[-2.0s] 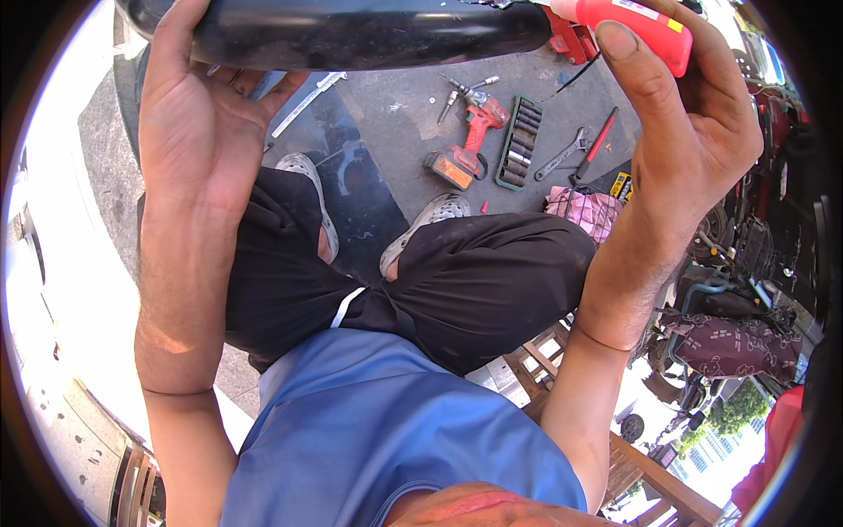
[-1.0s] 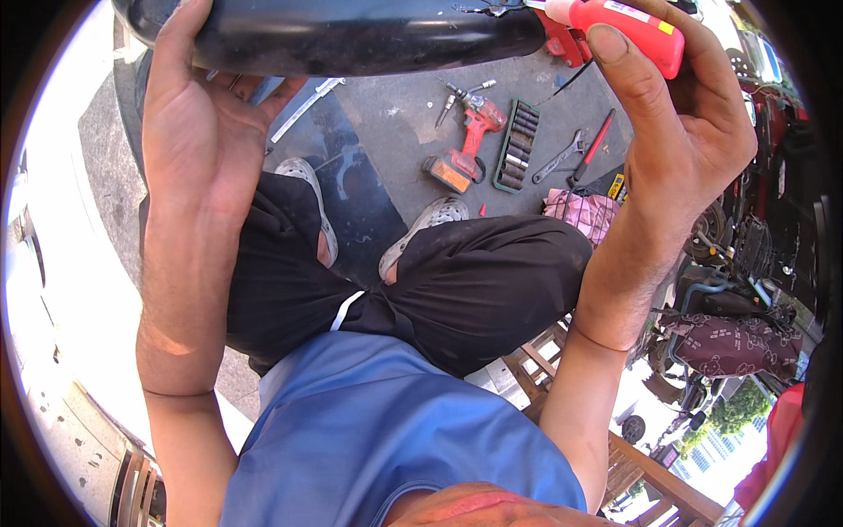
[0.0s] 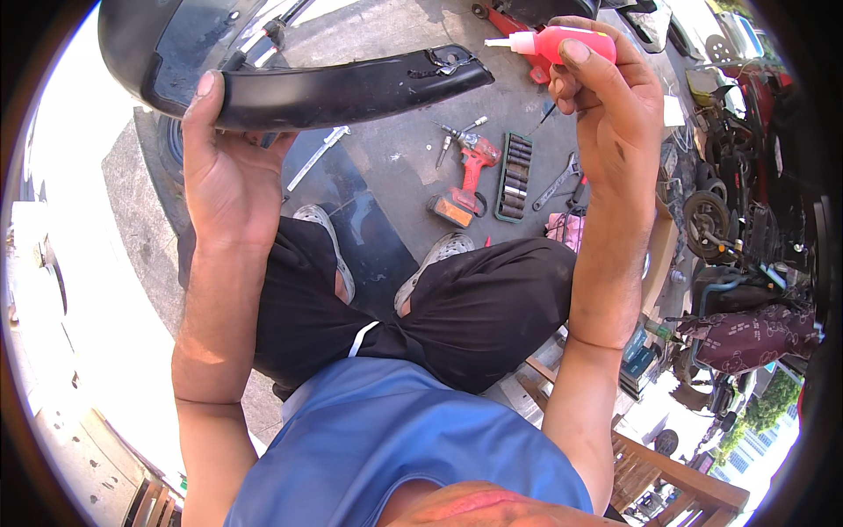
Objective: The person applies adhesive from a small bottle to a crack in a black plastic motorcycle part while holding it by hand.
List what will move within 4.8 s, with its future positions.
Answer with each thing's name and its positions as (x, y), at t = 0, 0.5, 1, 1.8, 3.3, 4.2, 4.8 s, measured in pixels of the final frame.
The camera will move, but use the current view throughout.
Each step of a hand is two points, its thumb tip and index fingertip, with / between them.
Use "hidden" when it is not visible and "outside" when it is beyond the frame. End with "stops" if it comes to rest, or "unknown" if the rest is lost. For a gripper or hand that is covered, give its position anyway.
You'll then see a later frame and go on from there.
black plastic motorcycle fender: (277, 87) (228, 51) outside (184, 52) (188, 61) stops
small red glue bottle: (564, 46) (572, 70) (544, 139) (436, 191) (432, 194) (438, 189) (430, 182)
left hand: (199, 84)/(246, 71) (146, 78)/(192, 18) unknown
right hand: (579, 47)/(559, 23) (592, 73)/(555, 46) (531, 165)/(546, 93) (408, 229)/(440, 145) (406, 231)/(435, 146) (407, 221)/(439, 141) (404, 214)/(433, 136)

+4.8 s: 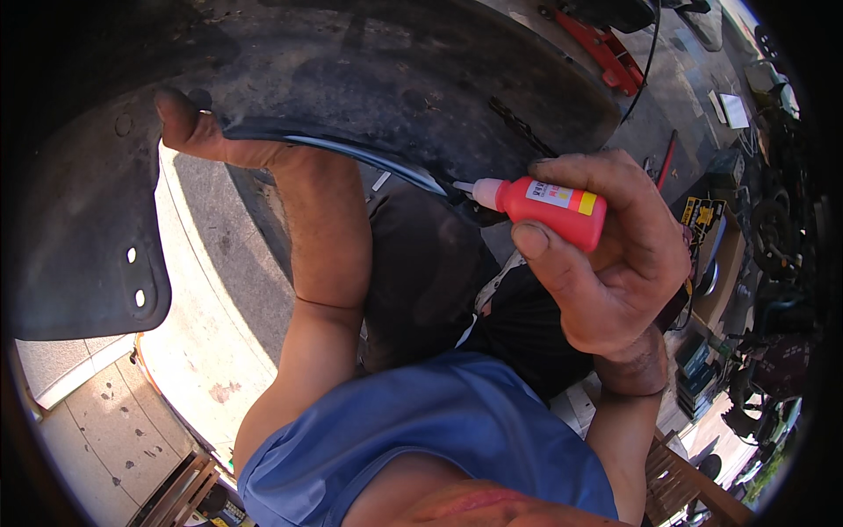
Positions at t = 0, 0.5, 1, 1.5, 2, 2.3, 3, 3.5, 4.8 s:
black plastic motorcycle fender: (296, 73) (296, 73) (294, 73) (292, 75) (292, 76) (291, 77) (288, 78) (284, 78) (286, 34)
small red glue bottle: (545, 207) (542, 205) (553, 209) (559, 212) (561, 214) (561, 215) (568, 222) (570, 221) (620, 158)
right hand: (521, 233)/(548, 166) (515, 232)/(546, 163) (525, 232)/(557, 168) (533, 236)/(560, 172) (535, 238)/(562, 174) (536, 236)/(561, 174) (542, 246)/(570, 184) (543, 249)/(571, 183) (599, 183)/(638, 114)

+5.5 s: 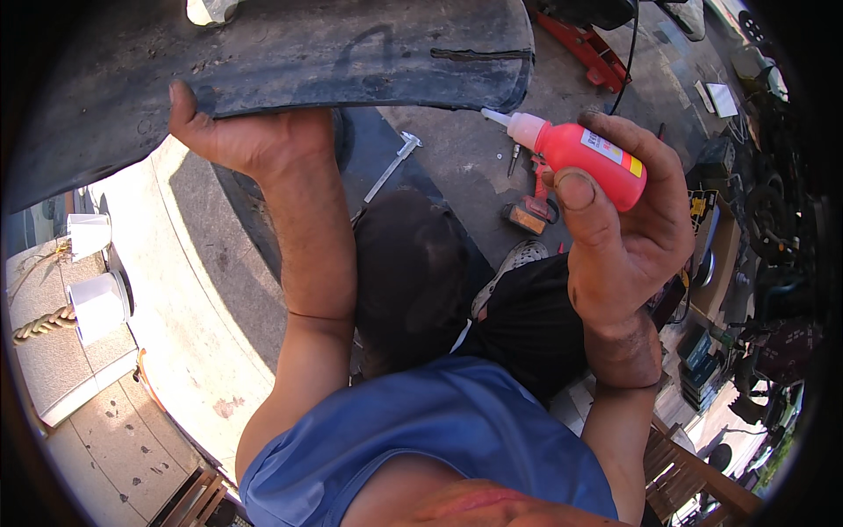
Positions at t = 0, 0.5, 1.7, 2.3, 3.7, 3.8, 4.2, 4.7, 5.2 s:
black plastic motorcycle fender: (267, 59) (266, 60) (264, 61) (264, 61) (264, 66) (269, 62) (313, 51) (404, 86) (405, 111)
small red glue bottle: (584, 158) (587, 166) (587, 168) (589, 167) (592, 149) (605, 138) (618, 103) (594, 95) (579, 123)
right hand: (558, 188)/(600, 114) (555, 197)/(603, 124) (556, 195)/(599, 126) (555, 195)/(599, 125) (573, 172)/(605, 108) (587, 157)/(615, 99) (605, 108)/(621, 77) (582, 111)/(590, 66) (573, 137)/(575, 94)

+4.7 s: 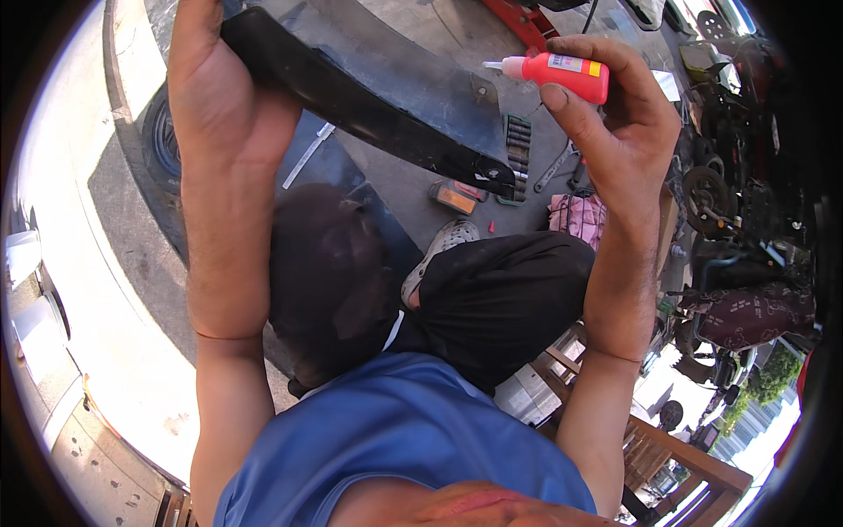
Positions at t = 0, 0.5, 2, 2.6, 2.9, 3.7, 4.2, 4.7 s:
black plastic motorcycle fender: (329, 53) (328, 85) (317, 83) (320, 76) (320, 71) (314, 71) (315, 68) (315, 63)
small red glue bottle: (560, 74) (535, 103) (532, 114) (529, 115) (524, 114) (523, 111) (533, 109) (537, 101)
right hand: (544, 91)/(559, 43) (526, 118)/(533, 71) (524, 135)/(527, 89) (522, 135)/(523, 93) (514, 132)/(520, 93) (510, 127)/(519, 89) (518, 123)/(528, 88) (521, 115)/(531, 84)

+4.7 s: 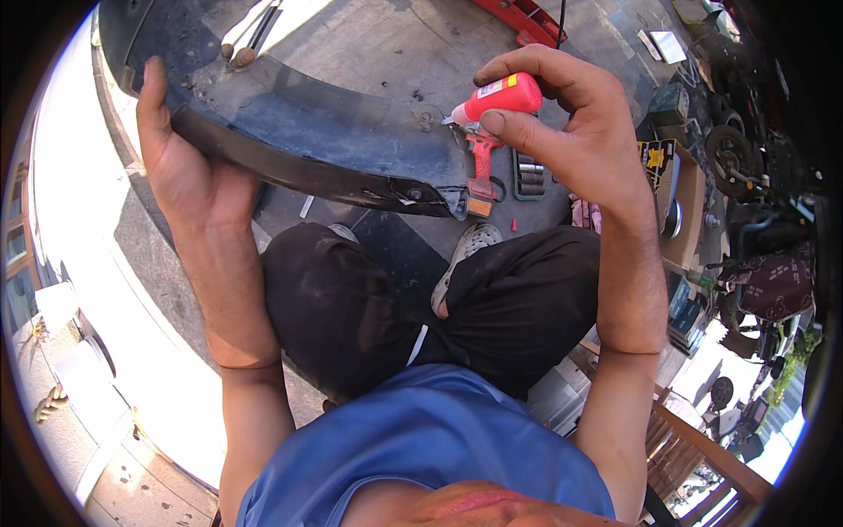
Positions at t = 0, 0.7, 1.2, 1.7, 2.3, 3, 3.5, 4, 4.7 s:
small red glue bottle: (499, 100) (498, 155) (484, 143) (503, 135) (512, 132) (493, 144) (494, 148) (508, 148) (512, 149)
left hand: (152, 76)/(201, 39) (174, 50)/(208, 29) (173, 49)/(215, 17) (173, 50)/(215, 19) (171, 53)/(212, 21) (179, 47)/(216, 21) (176, 51)/(213, 26) (173, 53)/(212, 28) (168, 57)/(208, 33)
right hand: (484, 121)/(489, 83) (481, 187)/(492, 113) (471, 172)/(479, 111) (489, 163)/(501, 102) (493, 158)/(509, 98) (476, 169)/(488, 113) (479, 172)/(486, 115) (497, 169)/(500, 111) (497, 175)/(505, 109)

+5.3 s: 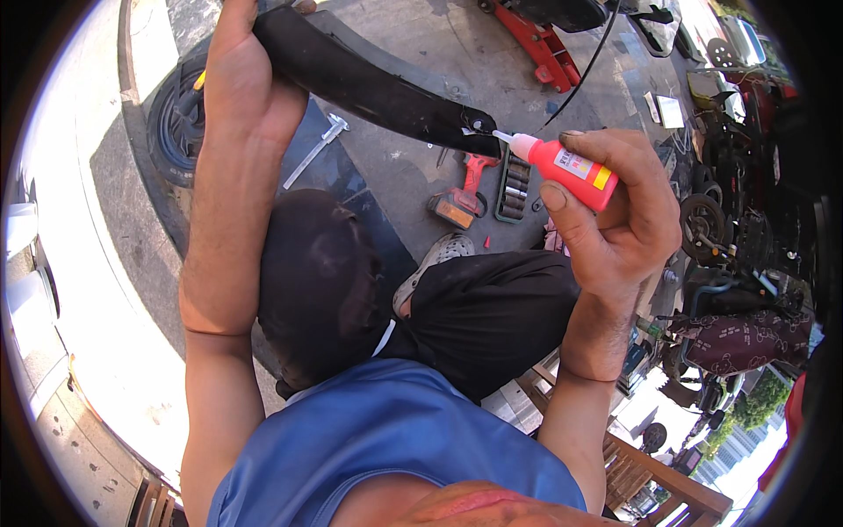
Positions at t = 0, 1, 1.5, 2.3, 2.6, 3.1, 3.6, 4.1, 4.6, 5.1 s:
black plastic motorcycle fender: (332, 63) (326, 61) (313, 38) (313, 38) (313, 36) (312, 36) (311, 35) stops
small red glue bottle: (568, 169) (593, 159) (579, 161) (582, 165) (595, 170) (584, 178) (570, 188) (580, 189) (540, 189) (538, 187)
right hand: (545, 182)/(576, 138) (563, 172)/(602, 128) (559, 182)/(582, 121) (557, 193)/(578, 125) (567, 202)/(596, 130) (552, 189)/(596, 148) (538, 190)/(586, 153) (541, 192)/(596, 152) (512, 189)/(555, 156) (511, 189)/(551, 153)

